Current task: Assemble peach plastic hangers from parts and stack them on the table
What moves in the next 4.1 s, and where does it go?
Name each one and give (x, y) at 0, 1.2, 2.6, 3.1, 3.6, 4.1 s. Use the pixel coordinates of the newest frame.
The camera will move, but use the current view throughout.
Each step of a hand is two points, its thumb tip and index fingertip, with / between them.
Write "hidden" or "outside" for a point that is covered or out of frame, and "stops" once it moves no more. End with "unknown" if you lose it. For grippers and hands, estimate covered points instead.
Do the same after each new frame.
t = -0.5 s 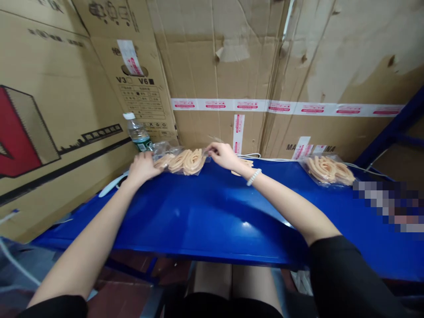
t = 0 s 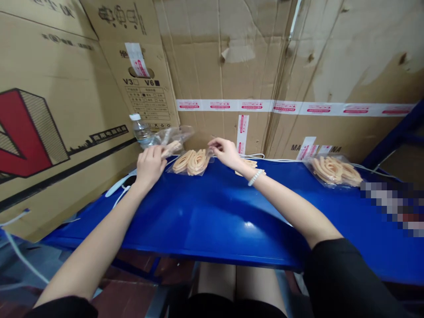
clear plastic bag: (170, 142) (225, 150) (179, 158) stops
peach folding hanger body: hidden hidden (265, 164) (257, 188) (259, 200) (238, 179)
left hand: (165, 160)/(164, 150) (211, 161)/(225, 153) (245, 204)/(253, 195) (250, 190)/(247, 181) (259, 200)/(257, 195) (244, 180)/(239, 183)
right hand: (213, 148)/(207, 147) (261, 182)/(254, 168) (273, 171)/(271, 169) (270, 190)/(261, 184) (265, 192)/(259, 179) (268, 186)/(271, 186)

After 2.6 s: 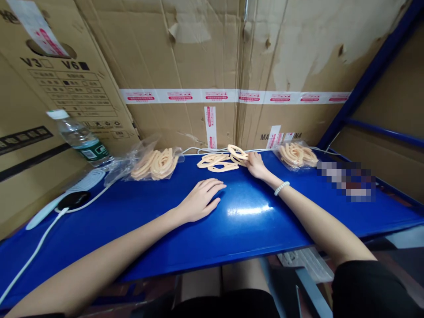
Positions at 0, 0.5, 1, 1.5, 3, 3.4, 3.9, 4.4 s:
peach folding hanger body: (238, 155) (229, 180) (231, 193) (208, 175) (214, 215) (211, 198) (214, 193) (215, 193)
small curved peach hanger extension: hidden hidden hidden (232, 179) (236, 190) (251, 166) (251, 179) (251, 179)
left hand: (218, 199)/(226, 188) (221, 184)/(220, 175) (231, 193)/(230, 188) (214, 175)/(210, 178) (228, 196)/(225, 208) (221, 180)/(225, 183) (202, 168)/(220, 172) (213, 191)/(220, 171)
right hand: (246, 161)/(244, 158) (242, 181)/(233, 176) (236, 184)/(230, 171) (239, 177)/(242, 177) (238, 198)/(233, 202) (256, 175)/(255, 174) (272, 165)/(267, 163) (332, 163)/(330, 166)

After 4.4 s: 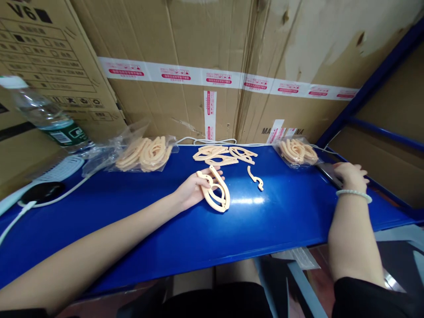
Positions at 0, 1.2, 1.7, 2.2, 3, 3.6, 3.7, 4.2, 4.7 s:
peach folding hanger body: (214, 189) (216, 184) (206, 174) (214, 179) (219, 181) (216, 193) (216, 194) (214, 200) (203, 193)
small curved peach hanger extension: hidden hidden hidden hidden (239, 170) (247, 203) (247, 204) (239, 195) (262, 168)
peach plastic hanger hook: hidden hidden hidden hidden (230, 199) (214, 206) (214, 207) (213, 214) (215, 194)
left hand: (212, 187)/(220, 165) (219, 172)/(218, 178) (212, 175)/(209, 167) (220, 182)/(218, 168) (219, 182)/(223, 170) (217, 190)/(223, 185) (216, 190)/(220, 189) (222, 190)/(217, 196) (212, 170)/(212, 174)
right hand: (333, 163)/(330, 166) (230, 192)/(235, 196) (245, 190)/(244, 194) (239, 193)/(226, 183) (240, 175)/(239, 172) (230, 188)/(229, 197) (229, 188)/(230, 199) (228, 195)/(237, 205) (261, 168)/(256, 170)

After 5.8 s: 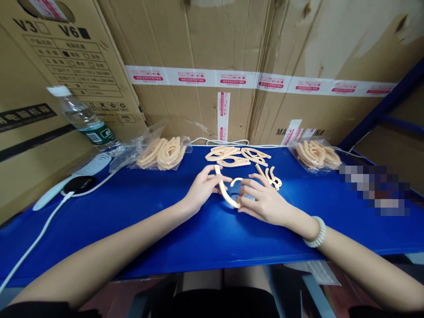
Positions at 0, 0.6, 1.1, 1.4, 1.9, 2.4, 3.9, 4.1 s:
peach folding hanger body: (224, 191) (219, 189) (213, 179) (210, 175) (220, 178) (217, 176) hidden hidden
peach plastic hanger hook: (238, 186) (248, 190) (248, 188) (246, 175) (241, 180) stops
peach folding hanger body: hidden hidden hidden hidden (234, 162) (234, 162) (249, 182) (246, 192)
left hand: (224, 174)/(223, 168) (239, 200)/(234, 200) (237, 196)/(232, 202) (233, 195)/(234, 193) (230, 199)/(230, 198) (226, 196)/(224, 197) (251, 192)/(254, 170) (239, 187)/(238, 179)
right hand: (239, 209)/(238, 203) (237, 205)/(244, 200) (242, 203)/(242, 199) (245, 190)/(243, 187) (264, 187)/(261, 178) (258, 195)/(256, 191) (251, 185)/(254, 191) (253, 187)/(257, 191)

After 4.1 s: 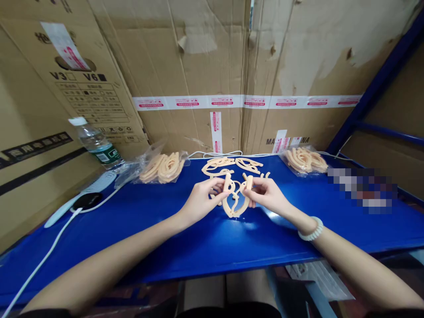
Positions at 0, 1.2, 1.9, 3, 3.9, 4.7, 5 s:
peach folding hanger body: (235, 196) (217, 220) (216, 229) (217, 213) (217, 200) (209, 196) (202, 189)
small curved peach hanger extension: hidden (243, 183) (245, 197) (265, 182) (253, 176) stops
peach plastic hanger arm: hidden hidden hidden hidden (241, 186) (255, 182) (243, 176)
left hand: (230, 193)/(229, 186) (235, 205)/(236, 206) (234, 208)/(229, 223) (227, 195)/(232, 196) (221, 192)/(226, 201) (209, 186)/(214, 202) (204, 178)/(207, 193)
right hand: (241, 191)/(246, 195) (238, 200)/(239, 200) (241, 207)/(236, 213) (263, 176)/(261, 168) (233, 209)/(235, 212) (244, 200)/(241, 204) (246, 192)/(242, 196)

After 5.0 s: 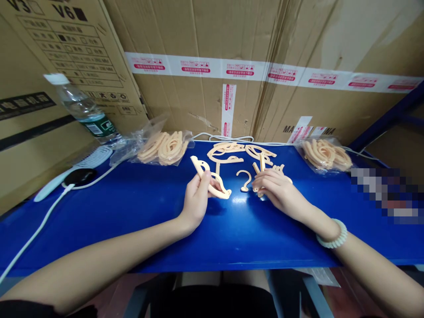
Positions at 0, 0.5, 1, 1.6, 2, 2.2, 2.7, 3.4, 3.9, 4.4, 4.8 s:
peach folding hanger body: (210, 179) (209, 176) (233, 184) (233, 185) (229, 195) (228, 197) (228, 200) (216, 189) (210, 183) (210, 177) (214, 176)
peach plastic hanger arm: (262, 170) (260, 172) (264, 179) stops
small curved peach hanger extension: hidden hidden hidden (254, 184) (261, 203) (262, 208) (262, 211) (293, 172) (276, 173) (277, 174) hidden
left hand: (213, 167)/(215, 184) (215, 174)/(212, 173) (235, 190)/(238, 178) (233, 187)/(236, 182) (230, 192)/(238, 184) (227, 193)/(237, 187) (237, 196)/(229, 202) (224, 176)/(225, 186) (213, 164)/(214, 167) (211, 162)/(210, 163) (218, 166)/(214, 162)
right hand: (260, 187)/(255, 191) (257, 191)/(252, 191) (251, 204)/(239, 195) (258, 192)/(247, 178) (251, 190)/(248, 193) (248, 193)/(247, 200) (246, 198)/(251, 214) (290, 163)/(286, 168) (279, 178)/(272, 183) (281, 176)/(272, 177) (242, 193)/(248, 188)

